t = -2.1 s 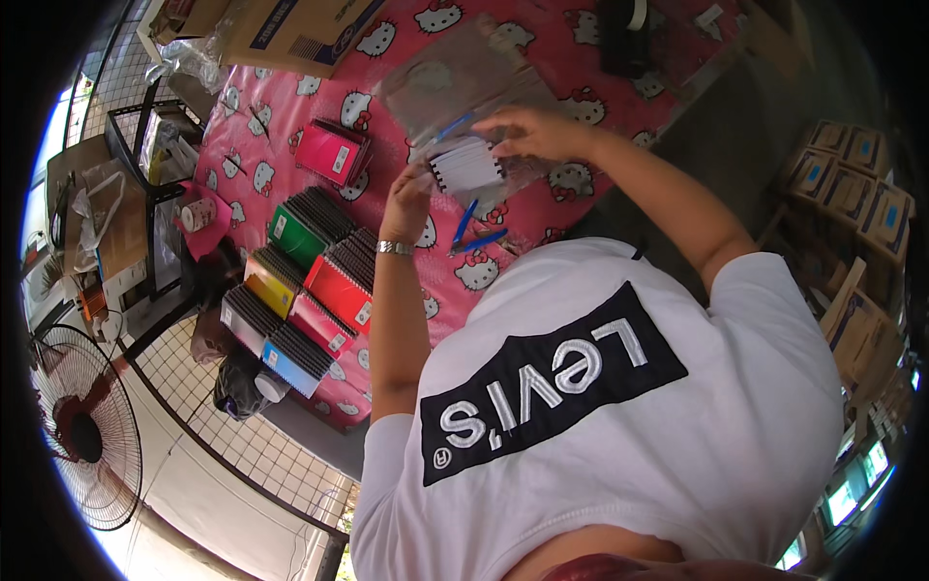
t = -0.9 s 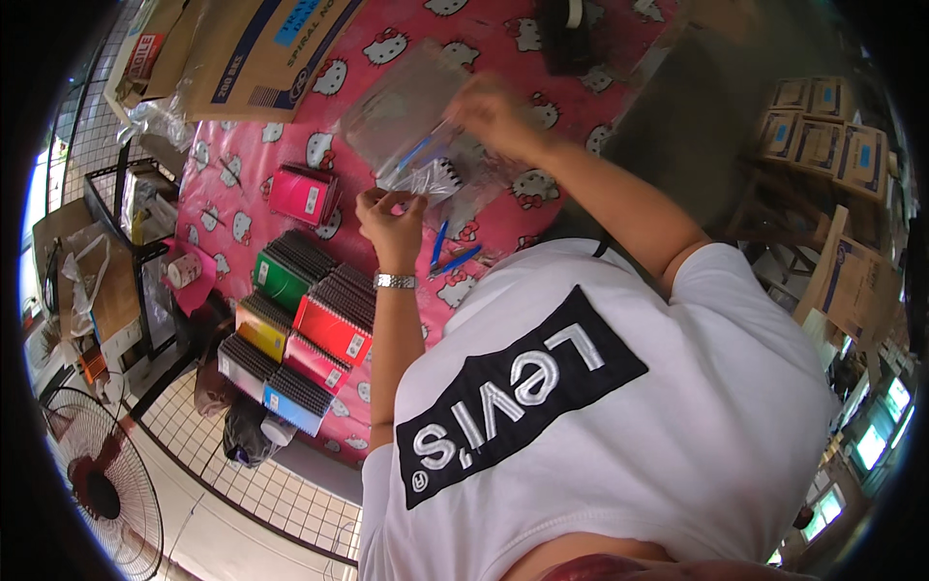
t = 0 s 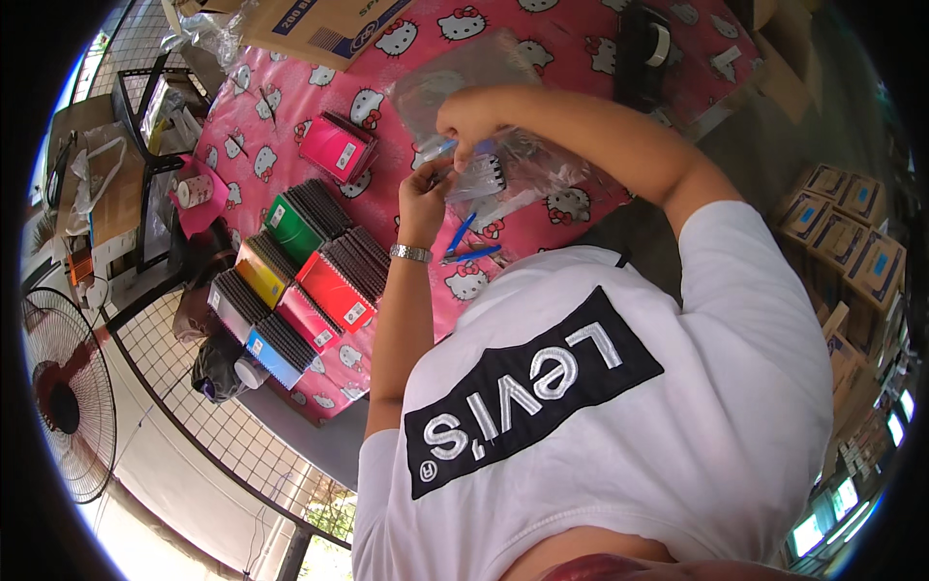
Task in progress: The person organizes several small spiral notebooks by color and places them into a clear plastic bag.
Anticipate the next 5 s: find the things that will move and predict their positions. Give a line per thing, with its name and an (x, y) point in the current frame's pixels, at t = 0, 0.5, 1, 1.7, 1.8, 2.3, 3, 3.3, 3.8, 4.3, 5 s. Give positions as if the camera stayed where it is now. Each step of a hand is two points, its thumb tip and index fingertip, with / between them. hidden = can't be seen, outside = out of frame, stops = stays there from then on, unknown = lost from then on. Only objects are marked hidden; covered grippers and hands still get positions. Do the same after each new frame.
plastic-wrapped bundle of spiral notebooks: (476, 171) (483, 130) outside hidden hidden hidden outside outside outside outside hidden
stack of assorted spiral notebooks: hidden hidden hidden hidden hidden (228, 295) (294, 290) (315, 298) (352, 324) (384, 342) (401, 359)
yellow spiral notebook: (260, 275) (260, 275) (260, 275) (262, 271) (258, 268) (223, 297) (291, 295) (323, 300) hidden hidden hidden
green spiral notebook: (290, 231) (290, 231) (290, 231) (290, 231) (290, 231) (290, 231) (281, 227) (282, 298) (343, 336) (402, 344) (403, 349)
hot pink spiral notebook: (332, 148) (332, 148) (332, 148) (332, 148) (332, 148) (332, 148) (332, 148) (332, 148) (335, 137) (375, 353) (397, 369)
left hand: (453, 175)/(453, 161) (443, 131)/(433, 121) (260, 253)/(260, 242) (238, 304)/(228, 307) (237, 296)/(226, 299) (230, 306)/(223, 301) (281, 312)/(279, 293) (293, 309)/(291, 289) (332, 341)/(337, 322) (342, 369)/(362, 325) (389, 371)/(385, 353)
right hand: (457, 166)/(469, 139) (501, 139)/(499, 96) outside (274, 264)/(277, 240) (262, 255)/(263, 231) (233, 306)/(234, 281) (272, 199)/(266, 175) (275, 315)/(272, 315) (349, 139)/(352, 109) (350, 355)/(327, 357) (332, 251)/(321, 236)

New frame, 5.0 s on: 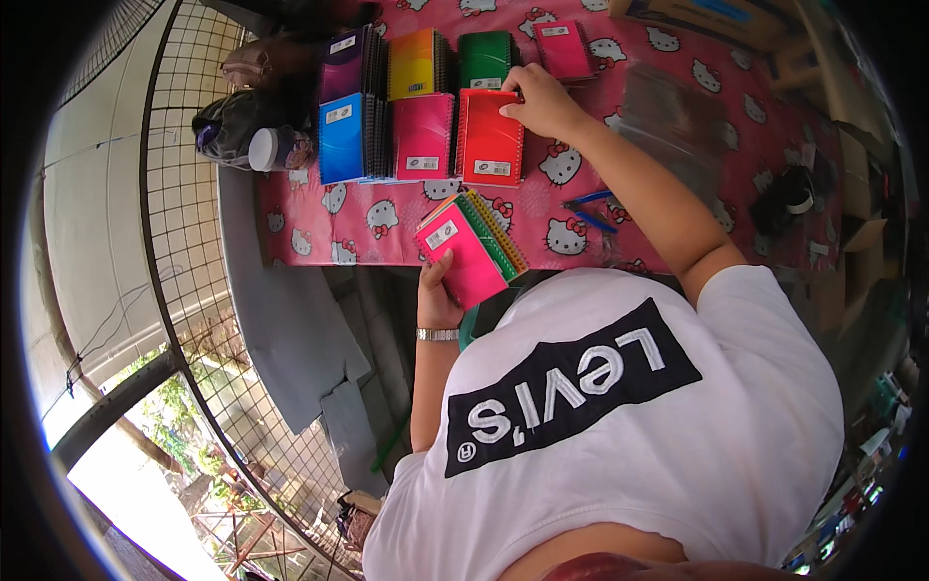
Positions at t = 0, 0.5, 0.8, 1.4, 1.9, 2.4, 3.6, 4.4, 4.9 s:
stack of assorted spiral notebooks: (469, 250) (457, 251) (456, 250) (444, 243) (446, 252) (504, 251) (662, 155) (663, 153) (678, 140)
hot pink spiral notebook: (460, 256) (450, 257) (450, 257) (465, 284) hidden hidden hidden hidden hidden
red spiral notebook: (491, 137) (456, 144) (492, 123) (441, 233) (433, 213) (496, 200) hidden hidden hidden
pink spiral notebook: (422, 137) (422, 137) (422, 137) (411, 136) (444, 259) (529, 298) hidden hidden hidden
blue spiral notebook: (341, 138) (341, 138) (341, 138) (341, 138) (340, 140) (494, 258) hidden hidden (667, 139)
left hand: (451, 251)/(453, 233) (441, 250)/(441, 233) (441, 249)/(441, 233) (436, 252)/(436, 233) (416, 261)/(429, 234) (467, 251)/(481, 225) (638, 184)/(639, 141) (630, 173)/(637, 134) (653, 120)/(646, 111)
right hand: (505, 107)/(511, 88) (463, 97)/(442, 80) (498, 87)/(488, 67) (422, 121)/(420, 98) (343, 144)/(355, 95) (513, 242)/(516, 159) (655, 182)/(687, 133) (660, 182)/(678, 144) (688, 150)/(677, 158)

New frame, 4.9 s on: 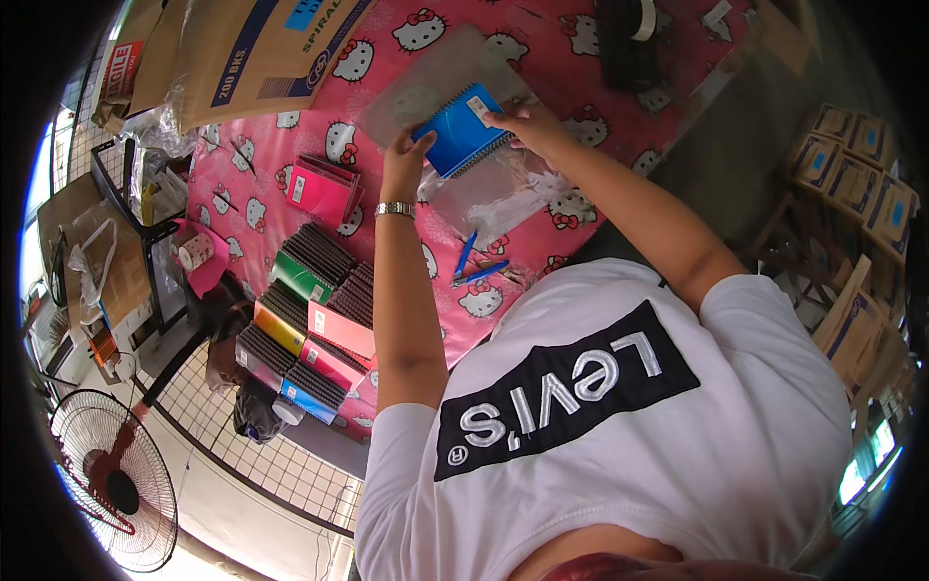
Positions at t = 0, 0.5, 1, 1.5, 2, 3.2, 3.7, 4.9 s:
clear plastic bag: (472, 150) (476, 165) (476, 177) (482, 175) (482, 181) (475, 158) (477, 138) (472, 136)
left hand: (433, 134)/(425, 125) (428, 141)/(420, 133) (447, 196)/(444, 188) (476, 222)/(454, 224) (464, 266)/(452, 258) (419, 196)/(413, 189) (522, 183)/(496, 145) (509, 184)/(489, 147)
right hand: (486, 118)/(494, 123) (503, 228)/(499, 210) (498, 174)/(488, 164) (531, 174)/(534, 163) (507, 204)/(505, 196) (521, 130)/(519, 114) (485, 83)/(478, 89) (440, 83)/(432, 77)

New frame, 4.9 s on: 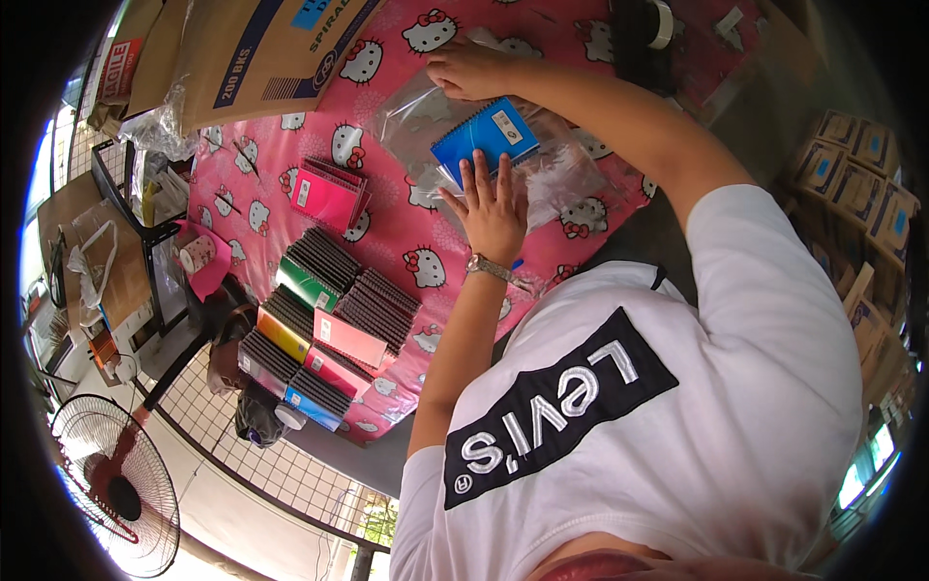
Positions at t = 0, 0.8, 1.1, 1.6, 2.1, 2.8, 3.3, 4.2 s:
stack of assorted spiral notebooks: (485, 142) (480, 141) (489, 139) (487, 143) (484, 141) (473, 144) (473, 152) (493, 187)
clear plastic bag: (482, 142) (479, 154) (490, 146) (485, 146) (479, 146) (472, 150) (469, 157) (491, 185)
left hand: (519, 192)/(499, 154) (428, 197)/(413, 178) (473, 161)/(458, 130) (470, 161)/(465, 136) (474, 158)/(469, 157) (482, 178)/(466, 149) (486, 179)/(478, 161) (402, 159)/(443, 166)
right hand: (449, 87)/(441, 82) (493, 148)/(486, 135) (528, 100)/(518, 95) (527, 107)/(522, 97) (466, 217)/(470, 169) (647, 109)/(642, 107) (496, 161)/(494, 142) (551, 160)/(519, 165)

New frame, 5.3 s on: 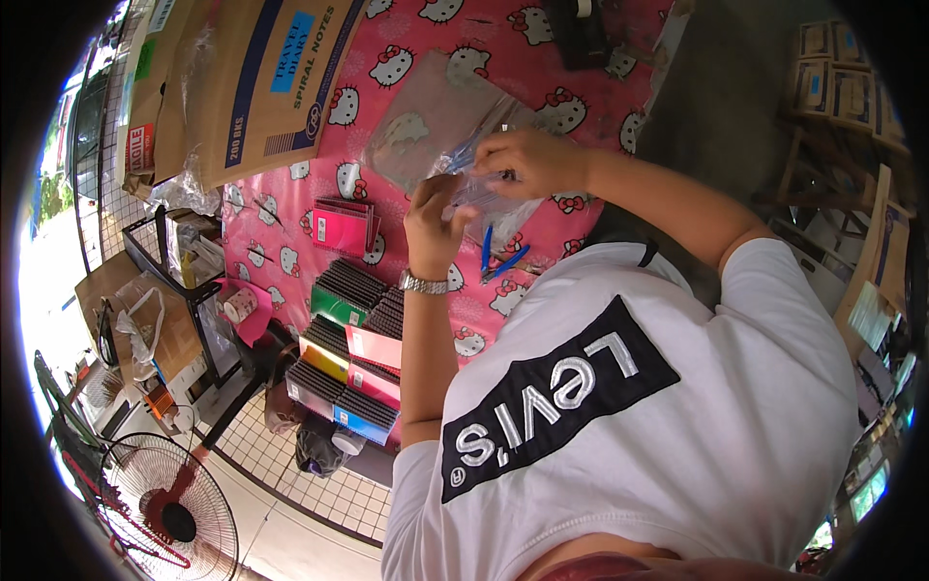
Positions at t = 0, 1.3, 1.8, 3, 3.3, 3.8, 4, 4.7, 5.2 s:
stack of assorted spiral notebooks: (473, 180) (474, 175) (473, 169) (441, 223) (434, 222) (441, 224) (440, 223) (451, 202) (440, 218)
clear plastic bag: (470, 180) (474, 175) (473, 169) (441, 223) (434, 222) (438, 223) (438, 223) (447, 204) (438, 221)
left hand: (480, 202)/(462, 177) (460, 185)/(453, 166) (468, 192)/(476, 173) (451, 245)/(421, 218) (387, 258)/(379, 233) (420, 222)/(418, 211) (436, 244)/(427, 222) (430, 239)/(418, 237) (432, 233)/(420, 217)
right hand: (497, 191)/(485, 178) (469, 146)/(475, 143) (461, 113)/(465, 107) (468, 235)/(441, 190) (451, 195)/(434, 177) (439, 212)/(429, 205) (455, 225)/(446, 216) (493, 98)/(497, 92) (598, 85)/(597, 86)

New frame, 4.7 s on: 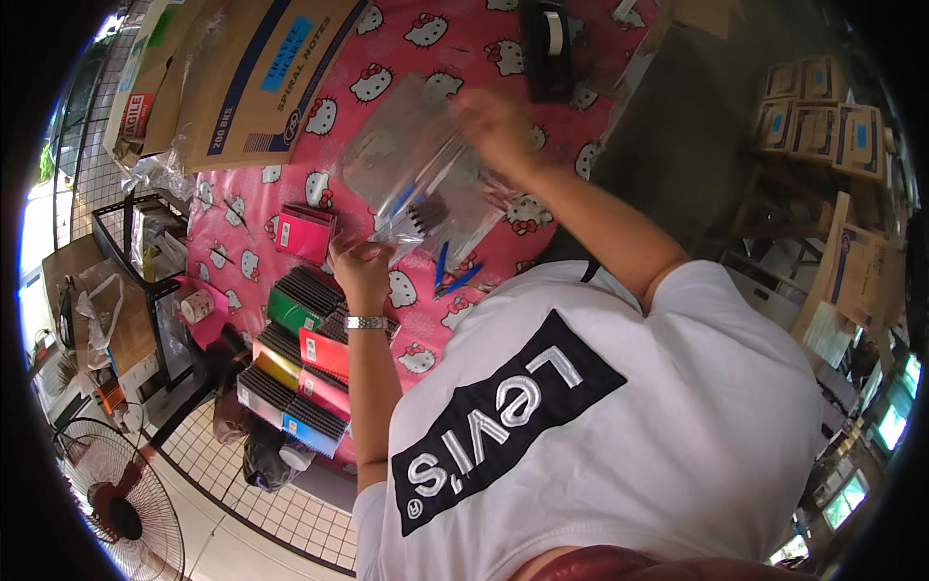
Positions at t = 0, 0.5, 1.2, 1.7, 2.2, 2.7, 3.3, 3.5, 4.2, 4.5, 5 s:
stack of assorted spiral notebooks: (412, 216) (401, 231) (401, 224) (445, 4) (420, 34) outside outside outside outside stops
clear plastic bag: (408, 218) (398, 233) (401, 224) (445, 4) (420, 34) outside outside outside outside stops
left hand: (389, 251)/(377, 248) (391, 245)/(381, 229) (390, 246)/(383, 226) (340, 149)/(345, 134) (304, 132)/(368, 117) (369, 197)/(362, 186) (393, 224)/(387, 216) (398, 219)/(391, 209) (439, 296)/(429, 294) (438, 258)/(427, 255) (261, 409)/(255, 413)
right hand: (462, 120)/(467, 115) (560, 117)/(560, 118) (411, 212)/(414, 207) outside (424, 32)/outside outside outside outside unknown

